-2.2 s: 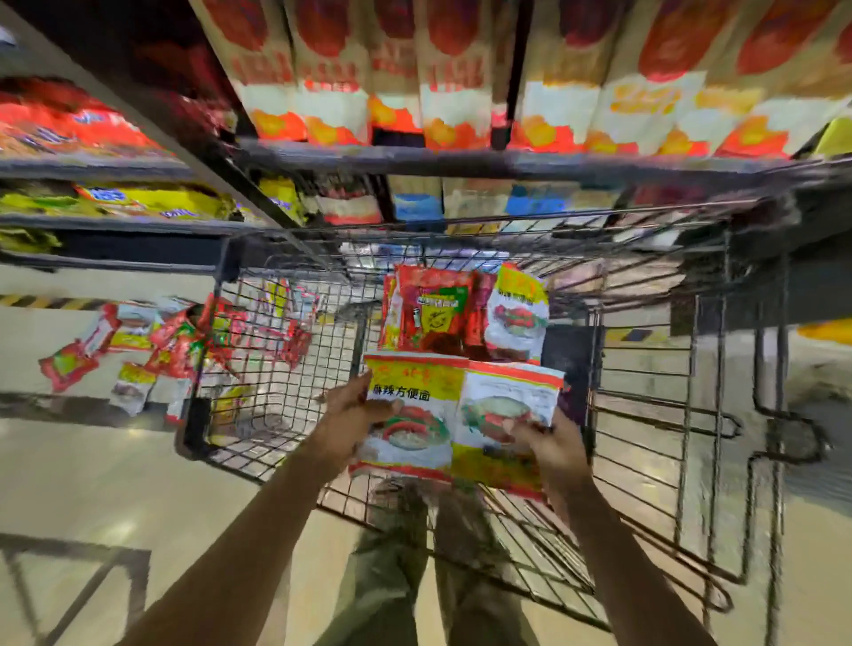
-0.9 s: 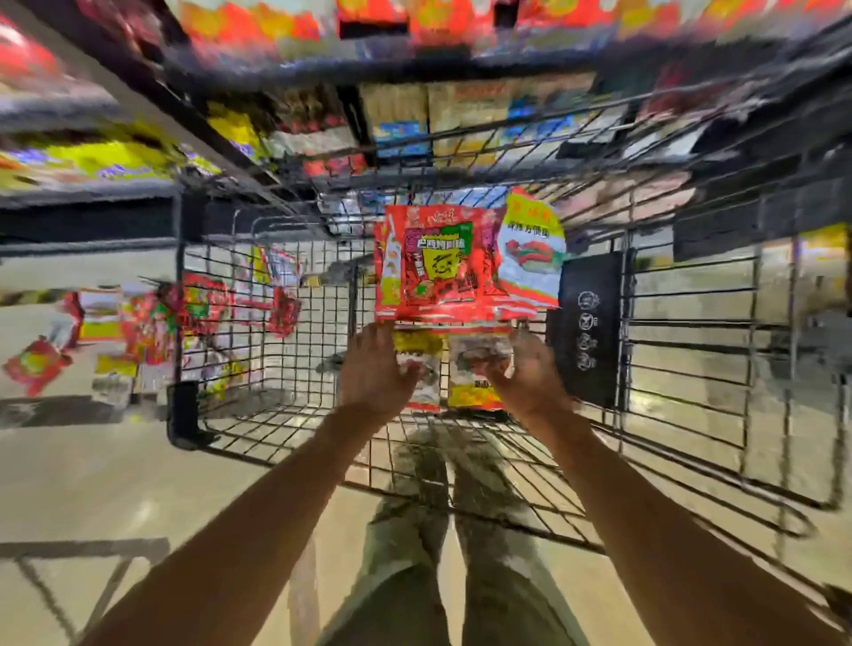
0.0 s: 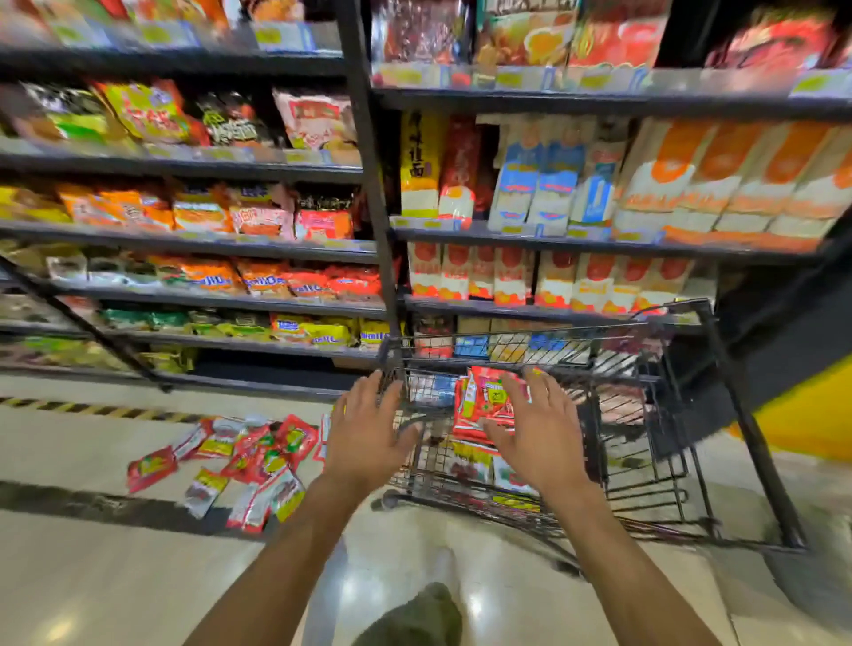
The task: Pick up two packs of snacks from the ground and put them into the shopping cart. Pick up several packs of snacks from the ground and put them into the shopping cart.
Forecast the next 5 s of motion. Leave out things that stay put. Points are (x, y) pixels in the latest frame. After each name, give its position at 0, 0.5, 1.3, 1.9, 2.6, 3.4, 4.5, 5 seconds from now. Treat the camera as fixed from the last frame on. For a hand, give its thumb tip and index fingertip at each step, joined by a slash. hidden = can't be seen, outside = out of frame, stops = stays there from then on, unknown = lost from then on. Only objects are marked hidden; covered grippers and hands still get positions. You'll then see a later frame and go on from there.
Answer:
red snack pack with white label panels: (249, 507) (249, 507) (249, 507) (249, 507) (249, 507) (243, 514) (49, 381) (168, 363)
white and yellow noodle pack: (285, 494) (285, 494) (285, 494) (285, 494) (285, 494) (279, 502) (139, 381) (256, 379)
left hand: (416, 421)/(394, 381) (222, 503)/(192, 443) outside (138, 442)/(141, 422) (242, 505)/(242, 490) (245, 509)/(243, 502) (27, 374)/(45, 360) (152, 348)/(167, 326)
right hand: (482, 419)/(504, 377) (291, 477)/(327, 411) (59, 488)/(109, 433) (171, 434)/(203, 415) (262, 494)/(276, 478) (275, 500)/(276, 491) (129, 379)/(147, 361) (257, 370)/(276, 343)

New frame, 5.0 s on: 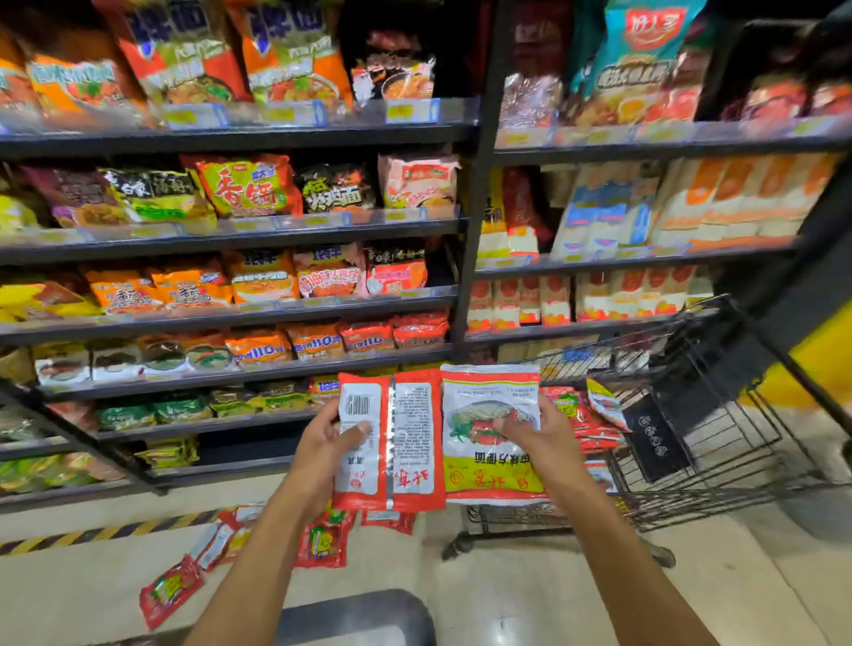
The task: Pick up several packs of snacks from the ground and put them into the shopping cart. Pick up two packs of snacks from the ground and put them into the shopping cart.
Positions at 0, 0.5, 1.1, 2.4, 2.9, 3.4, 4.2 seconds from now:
red snack pack with white label panels: (389, 441) (564, 415) (598, 380) (555, 486) (557, 485) (557, 485) hidden
white and yellow noodle pack: (493, 434) (664, 426) (672, 379) (597, 485) (606, 470) stops
left hand: (372, 428)/(367, 403) (554, 397)/(542, 378) (590, 370)/(581, 359) (548, 480)/(545, 476) (562, 465)/(544, 452) (598, 408)/(571, 380) (576, 568)/(518, 509)
right hand: (495, 425)/(500, 395) (667, 414)/(674, 391) (677, 376)/(675, 360) (599, 482)/(596, 472) (613, 452)/(613, 449) (646, 396)/(644, 375) (633, 531)/(613, 470)

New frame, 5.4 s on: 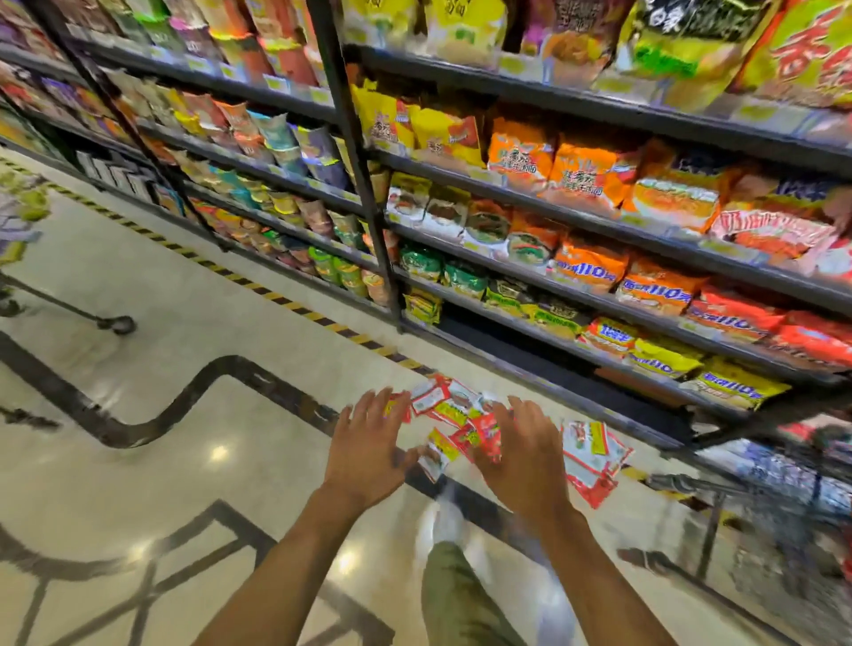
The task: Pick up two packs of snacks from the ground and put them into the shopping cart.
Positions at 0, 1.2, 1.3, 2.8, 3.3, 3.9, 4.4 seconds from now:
red snack pack with yellow cartoon face: (395, 406) (395, 406) (393, 408) (402, 404) (413, 353) (662, 518) outside
white and yellow noodle pack: (437, 454) (437, 454) (435, 452) (443, 440) (466, 403) outside outside
left hand: (426, 446)/(408, 395) (392, 421)/(395, 401) (392, 417)/(394, 392) (402, 403)/(404, 389) (413, 343)/(426, 326) (682, 517)/(718, 483) outside
right hand: (469, 440)/(494, 415) (426, 447)/(443, 441) (430, 446)/(447, 441) (443, 431)/(445, 432) (471, 384)/(477, 399) outside outside

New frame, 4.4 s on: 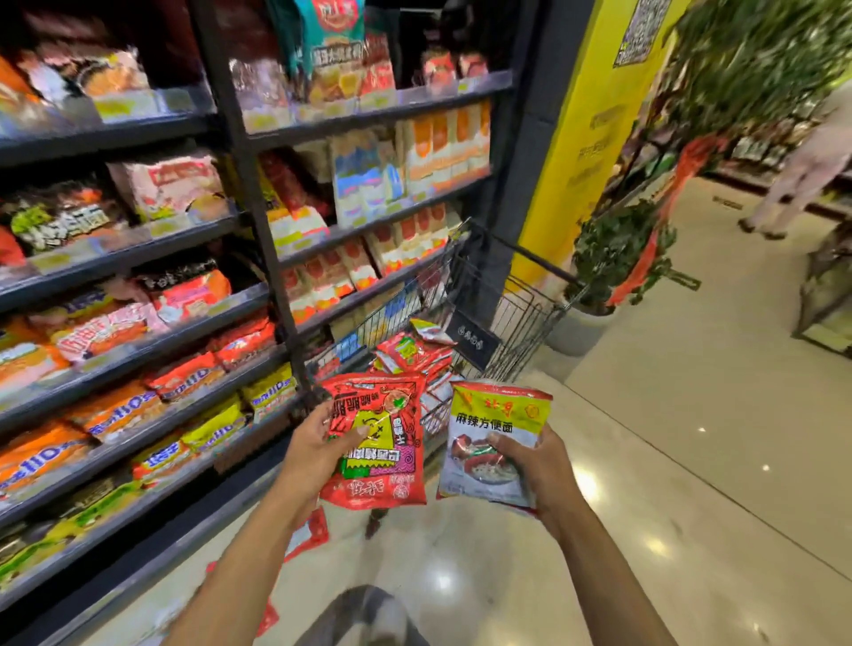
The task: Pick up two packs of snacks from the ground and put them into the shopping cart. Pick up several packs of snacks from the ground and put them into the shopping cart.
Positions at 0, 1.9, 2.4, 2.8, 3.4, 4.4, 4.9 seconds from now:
red snack pack with yellow cartoon face: (374, 440) (429, 418) (429, 403) stops
white and yellow noodle pack: (494, 444) (455, 389) (454, 381) stops
left hand: (368, 433)/(361, 409) (428, 417)/(423, 412) (425, 394)/(410, 398) (432, 333)/(405, 332) (382, 396)/(336, 401) outside outside
right hand: (487, 440)/(496, 422) (452, 386)/(453, 384) (452, 373)/(453, 366) (452, 313)/(446, 309) (389, 363)/(364, 339) (29, 639)/(24, 607) outside

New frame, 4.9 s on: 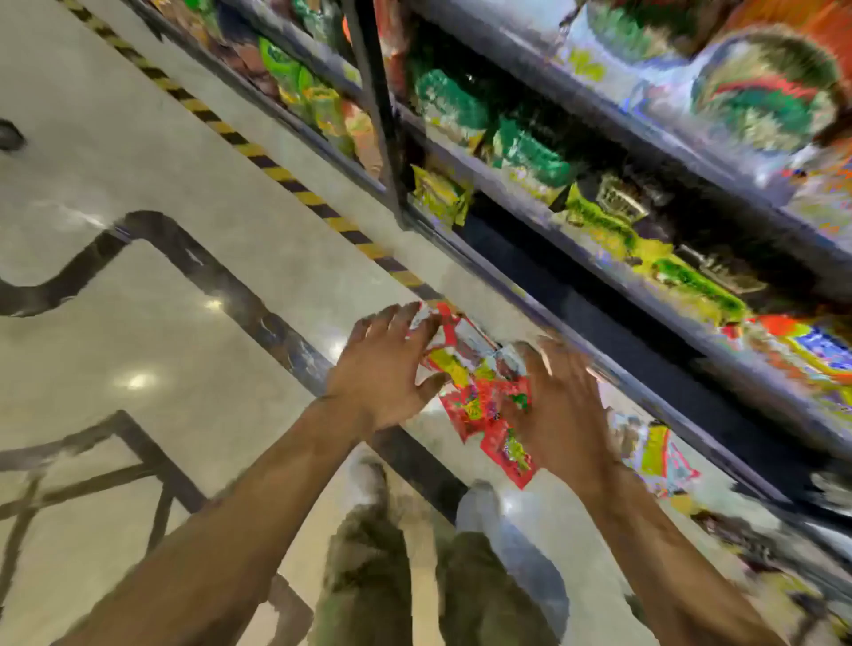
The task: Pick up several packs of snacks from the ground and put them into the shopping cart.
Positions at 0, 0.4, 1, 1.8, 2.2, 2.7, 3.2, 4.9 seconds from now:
red snack pack with white label panels: (434, 320) (428, 330) (424, 338) (372, 364) outside hidden hidden outside
white and yellow noodle pack: (459, 354) (457, 351) (456, 357) (493, 367) outside hidden hidden outside
left hand: (450, 373)/(436, 315) (420, 353)/(414, 327) (422, 341)/(413, 324) (356, 360)/(342, 345) unknown
right hand: (499, 391)/(520, 352) (455, 355)/(470, 334) (452, 353)/(469, 322) (489, 370)/(494, 361) unknown

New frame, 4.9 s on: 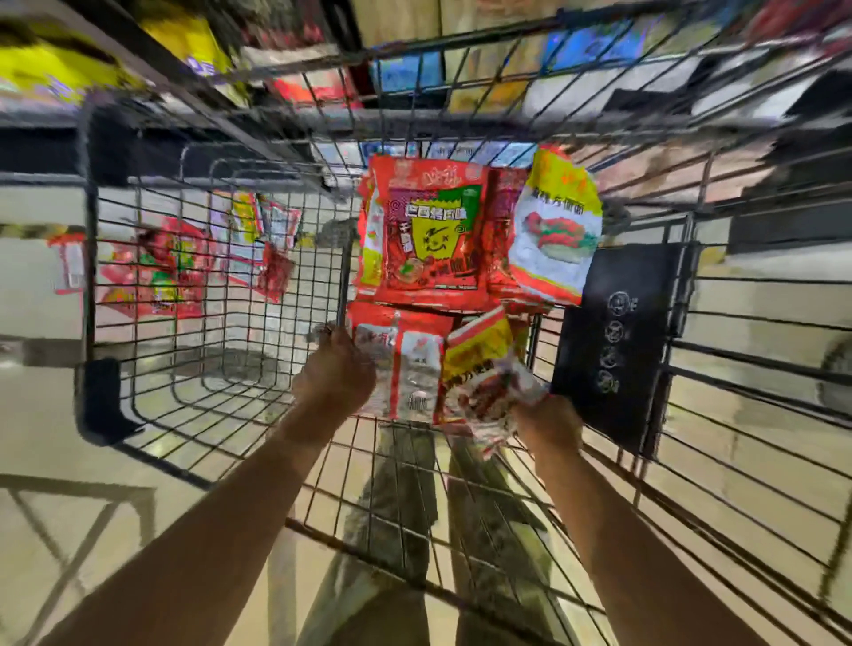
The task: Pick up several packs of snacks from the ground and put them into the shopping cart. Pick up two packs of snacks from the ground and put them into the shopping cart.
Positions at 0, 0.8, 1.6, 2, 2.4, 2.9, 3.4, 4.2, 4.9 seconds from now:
red snack pack with white label panels: (398, 362) (379, 379) stops
white and yellow noodle pack: (490, 380) (464, 396) stops
red snack pack with yellow cartoon face: (121, 295) (121, 295) (121, 295) (121, 295) (121, 295) (121, 295) (121, 295) (126, 298) outside
red snack pack with yellow cartoon face: (170, 295) (170, 295) (170, 295) (170, 295) (170, 295) (170, 295) (170, 295) (168, 297) outside
left hand: (367, 361)/(354, 338) outside unknown
right hand: (516, 402)/(526, 409) outside/(397, 451) unknown

